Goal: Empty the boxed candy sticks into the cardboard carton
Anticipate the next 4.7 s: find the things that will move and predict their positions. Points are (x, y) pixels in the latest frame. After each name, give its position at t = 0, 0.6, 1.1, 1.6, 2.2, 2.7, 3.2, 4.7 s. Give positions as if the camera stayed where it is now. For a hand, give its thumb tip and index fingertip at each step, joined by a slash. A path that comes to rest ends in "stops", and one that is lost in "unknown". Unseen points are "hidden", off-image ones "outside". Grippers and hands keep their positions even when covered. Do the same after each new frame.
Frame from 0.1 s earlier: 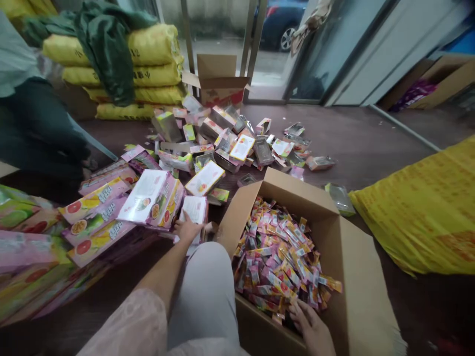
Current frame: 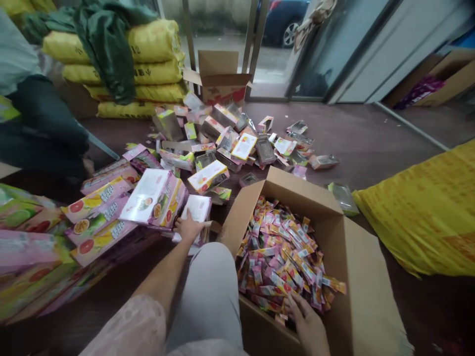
purple passion fruit candy box: (194, 216) (298, 248) outside outside (369, 324) (293, 259) (313, 239) (290, 159)
left hand: (203, 222)/(185, 213) (264, 239)/(269, 209) (344, 348)/(336, 314) (327, 327)/(319, 329) (306, 249)/(316, 262) (270, 228)/(276, 231) (279, 210)/(286, 211) (203, 222)/(187, 219)
right hand: (290, 297)/(284, 295) (264, 271)/(273, 266) (415, 276)/(388, 283) outside (408, 277)/(386, 280) (335, 254)/(330, 251) (343, 279)/(343, 242) (312, 158)/(303, 154)

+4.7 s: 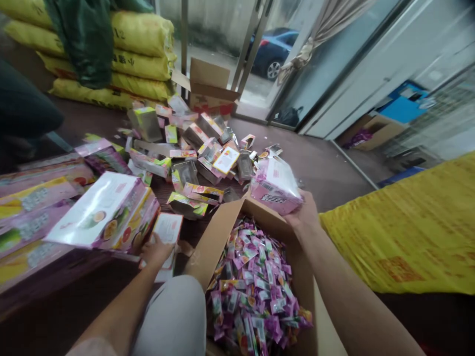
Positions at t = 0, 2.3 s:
purple passion fruit candy box: (275, 185) (241, 184)
left hand: (174, 241)/(153, 236) (160, 248)/(154, 227)
right hand: (296, 187)/(287, 181) outside/(242, 337)

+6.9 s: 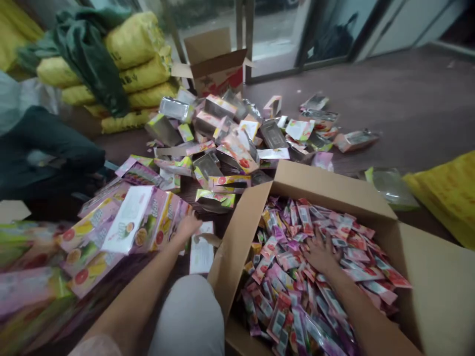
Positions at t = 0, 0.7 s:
left hand: (206, 222)/(200, 224) (204, 262)/(193, 243)
right hand: (305, 248)/(304, 242) (308, 313)/(297, 289)

